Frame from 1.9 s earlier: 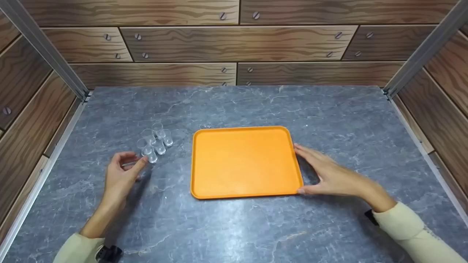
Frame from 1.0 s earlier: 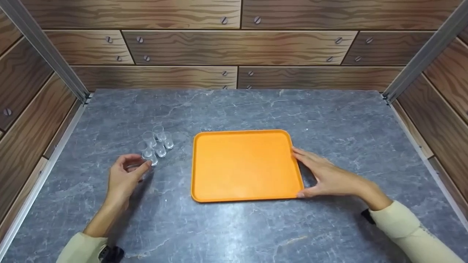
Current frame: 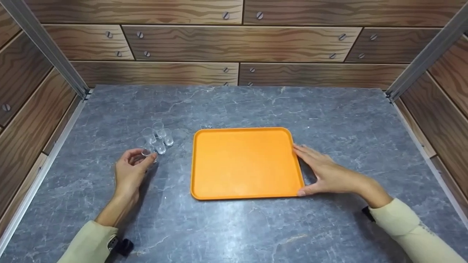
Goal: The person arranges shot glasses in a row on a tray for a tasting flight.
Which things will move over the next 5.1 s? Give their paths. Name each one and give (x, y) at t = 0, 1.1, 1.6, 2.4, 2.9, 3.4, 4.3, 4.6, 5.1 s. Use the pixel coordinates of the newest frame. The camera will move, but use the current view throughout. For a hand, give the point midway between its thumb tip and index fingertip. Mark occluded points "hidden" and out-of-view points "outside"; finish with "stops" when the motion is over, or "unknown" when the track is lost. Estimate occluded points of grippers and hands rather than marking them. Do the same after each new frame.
clear shot glass: (150, 155) (150, 156) (162, 156) (188, 157) (204, 157) (220, 158) (250, 158) (257, 159) (269, 157)
left hand: (161, 156) (162, 157) (172, 157) (197, 157) (213, 156) (231, 158) (259, 159) (266, 160) (277, 158)

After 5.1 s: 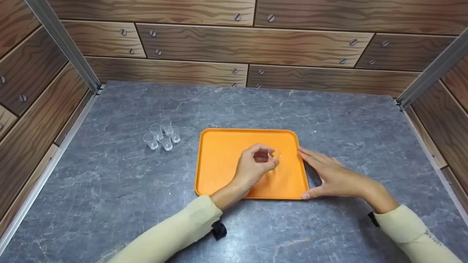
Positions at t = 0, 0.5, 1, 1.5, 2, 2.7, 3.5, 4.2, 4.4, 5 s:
clear shot glass: (274, 159) (284, 160) (289, 159) (294, 157) (299, 158) stops
left hand: (282, 160) (291, 161) (296, 160) (301, 159) (305, 160) (302, 160) (287, 158) (272, 150) (263, 149) (233, 146)

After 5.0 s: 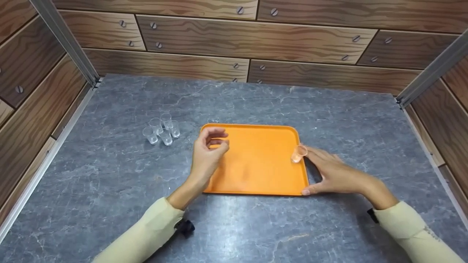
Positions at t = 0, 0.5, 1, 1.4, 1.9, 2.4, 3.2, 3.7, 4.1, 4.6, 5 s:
left hand: (234, 141) (213, 139) (195, 143) (184, 144) (174, 145) (173, 145) (176, 140) (179, 137) (179, 138) (180, 140) (183, 140)

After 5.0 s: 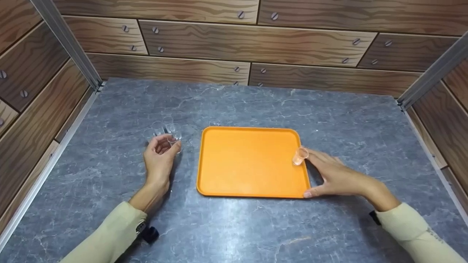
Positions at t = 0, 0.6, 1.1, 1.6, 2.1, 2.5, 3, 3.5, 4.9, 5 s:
clear shot glass: (174, 144) (182, 146) (197, 146) (213, 151) (228, 150) (243, 151) (257, 152) (267, 153) (280, 154) (280, 155)
left hand: (185, 143) (193, 146) (207, 146) (223, 149) (238, 150) (252, 151) (266, 152) (276, 154) (288, 157) (289, 157)

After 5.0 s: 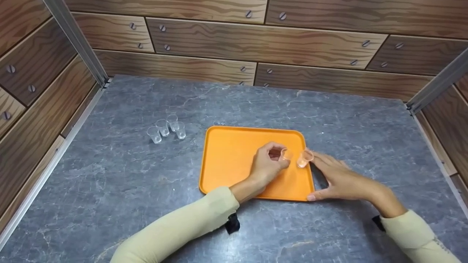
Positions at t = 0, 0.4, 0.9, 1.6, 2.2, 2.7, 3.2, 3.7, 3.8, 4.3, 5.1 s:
left hand: (293, 159) (292, 159) (289, 158) (278, 158) (263, 155) (253, 154) (236, 150) (217, 145) (214, 144) (198, 143) (190, 137)

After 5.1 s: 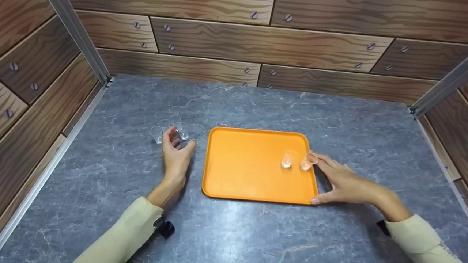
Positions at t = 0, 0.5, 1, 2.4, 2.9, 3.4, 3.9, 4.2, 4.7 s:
clear shot glass: (182, 131) (182, 131) (182, 131) (184, 137) (192, 139) (207, 142) (221, 146) (231, 148) (249, 154)
left hand: (193, 138) (192, 133) (194, 133) (198, 139) (201, 139) (216, 142) (229, 147) (240, 149) (257, 155)

